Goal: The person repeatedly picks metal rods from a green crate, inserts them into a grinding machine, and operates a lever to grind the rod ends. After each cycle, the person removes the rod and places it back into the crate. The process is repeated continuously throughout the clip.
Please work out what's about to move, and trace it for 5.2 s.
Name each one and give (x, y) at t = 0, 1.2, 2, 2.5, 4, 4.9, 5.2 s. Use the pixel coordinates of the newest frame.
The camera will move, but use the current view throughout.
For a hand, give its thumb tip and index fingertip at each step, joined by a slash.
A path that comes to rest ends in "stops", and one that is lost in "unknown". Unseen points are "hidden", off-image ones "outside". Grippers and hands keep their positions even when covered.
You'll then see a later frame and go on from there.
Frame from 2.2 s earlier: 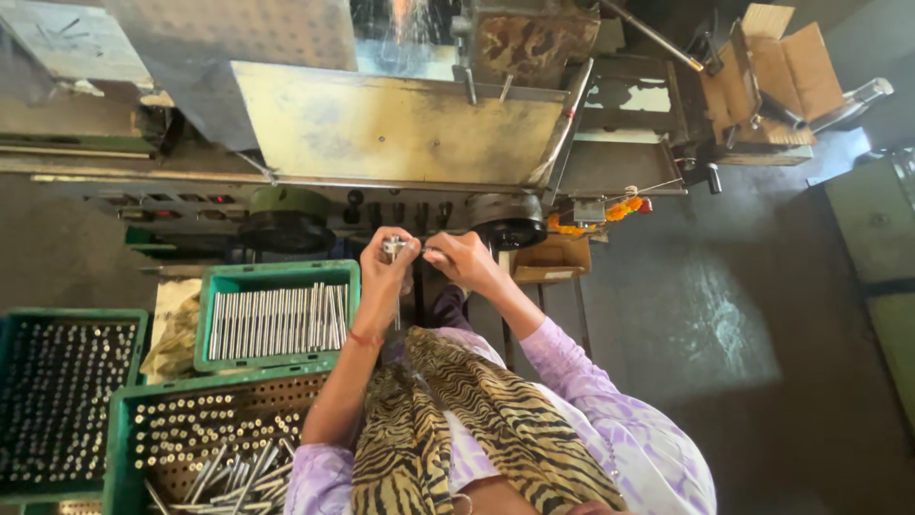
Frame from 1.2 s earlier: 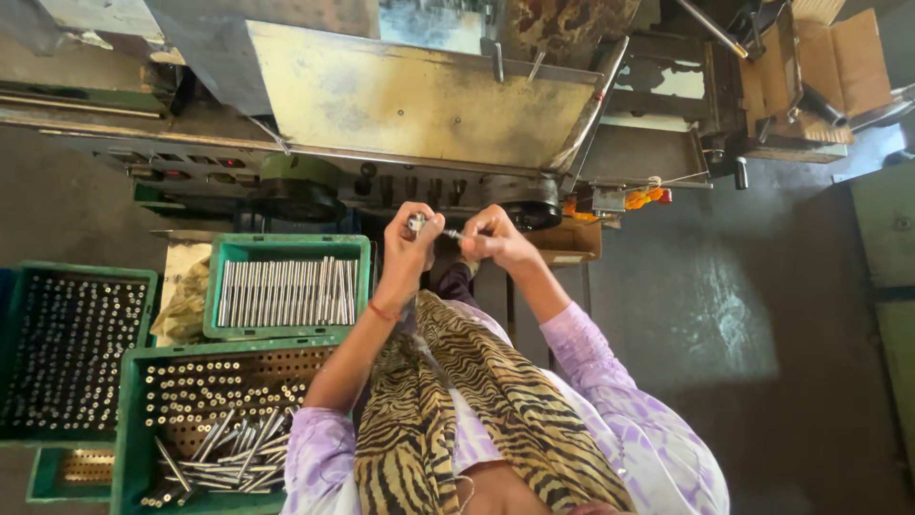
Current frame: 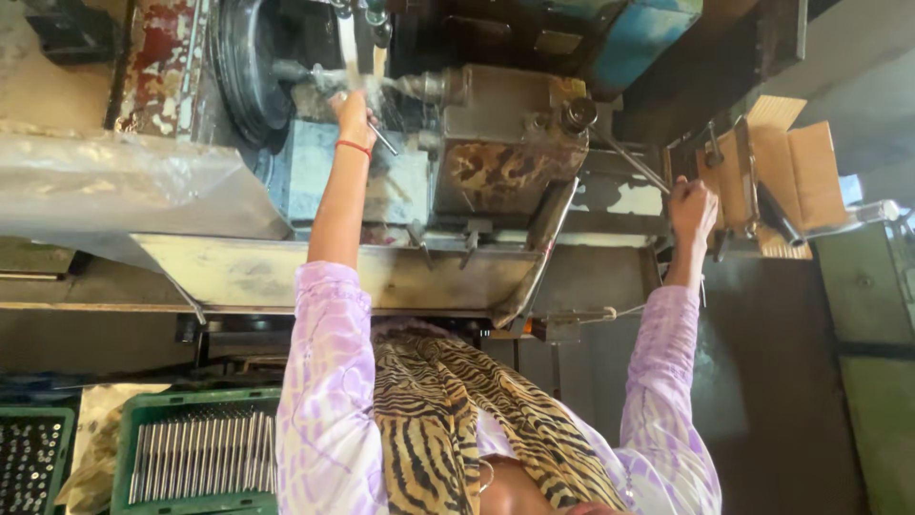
steel rod: (377, 134) (373, 85) (354, 84) (357, 79) hidden hidden hidden
steel rod: (362, 80) (383, 77) (346, 92) (345, 95) (180, 494) (226, 490) (229, 499)
metal ring clamp with screw: (343, 104) (335, 61) (317, 78) (316, 72) hidden hidden hidden
metal ring clamp with screw: (320, 76) (344, 55) (308, 86) (303, 87) (210, 448) (232, 384) (316, 376)
left hand: (366, 68)/(350, 72) (374, 50)/(350, 39) (343, 62)/(313, 61) (326, 47)/(307, 57) (203, 429)/(213, 458) (262, 433)/(263, 436) (270, 475)/(262, 460)
right hand: (678, 162)/(682, 179) (689, 166)/(682, 186) (684, 169)/(679, 192) (693, 244)/(687, 248) (230, 414)/(240, 427) (272, 377)/(271, 370) (351, 370)/(354, 361)

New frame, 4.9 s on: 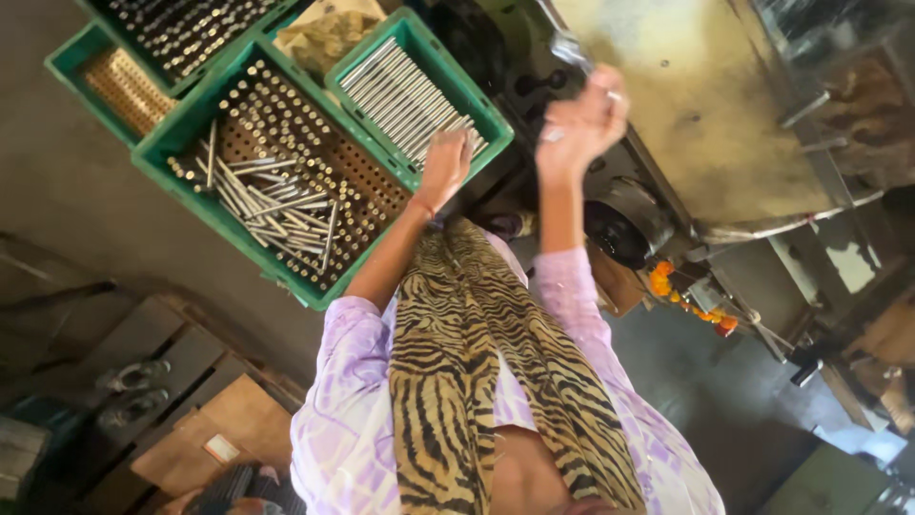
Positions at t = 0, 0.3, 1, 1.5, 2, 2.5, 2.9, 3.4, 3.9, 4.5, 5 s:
steel rod: hidden hidden hidden (436, 175) (500, 179) (526, 181) (511, 190) (520, 212) (529, 222) (504, 224) (391, 173)
metal ring clamp with screw: (573, 56) (592, 125) (563, 168) (519, 145) (528, 154) (539, 179) (549, 161) (553, 193) (569, 194) (544, 192) (381, 139)
left hand: (477, 134)/(473, 137) (444, 170)/(454, 153) (377, 189)/(377, 197) (420, 112)/(441, 111) (534, 167)/(535, 140) (547, 198)/(549, 176) (565, 176)/(556, 167) (572, 201)/(566, 187) (585, 198)/(574, 188) (555, 189)/(549, 190) (377, 113)/(380, 137)
right hand: (604, 81)/(599, 78) (618, 147)/(618, 146) (582, 185)/(585, 180) (545, 161)/(542, 153) (561, 177)/(556, 167) (580, 176)/(552, 200) (572, 183)/(577, 185) (576, 225)/(574, 217) (574, 249)/(603, 255) (550, 223)/(558, 246) (548, 250)/(552, 264)

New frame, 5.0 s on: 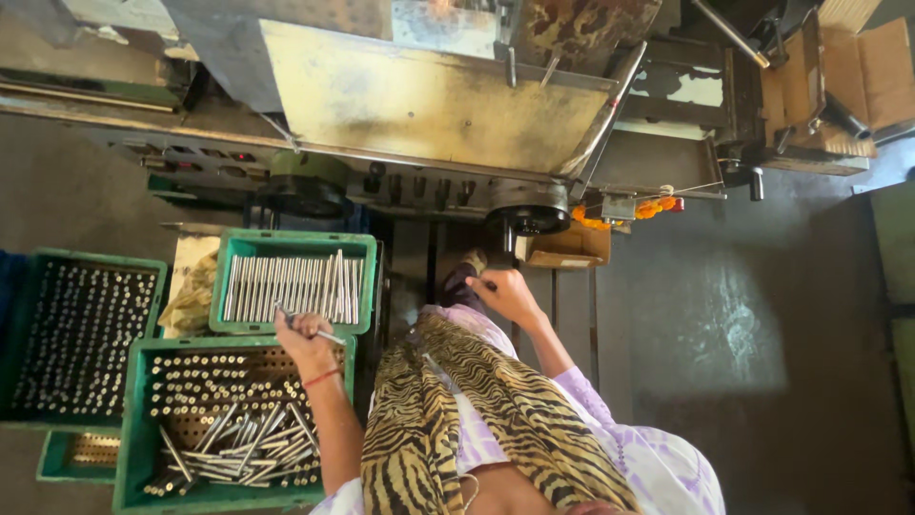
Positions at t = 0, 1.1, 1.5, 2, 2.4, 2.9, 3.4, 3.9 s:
steel rod: (317, 333) (460, 10) outside outside outside outside outside outside
metal ring clamp with screw: (289, 318) outside outside outside outside outside outside outside
long steel lever: (728, 30) outside outside outside stops
left hand: (271, 304)/(287, 317) outside outside outside outside outside outside outside
right hand: (469, 282)/(483, 288) (754, 7)/(766, 27) (755, 16)/(746, 46) (760, 22)/(751, 46) (761, 21)/(752, 48) (763, 20)/(752, 49) stops

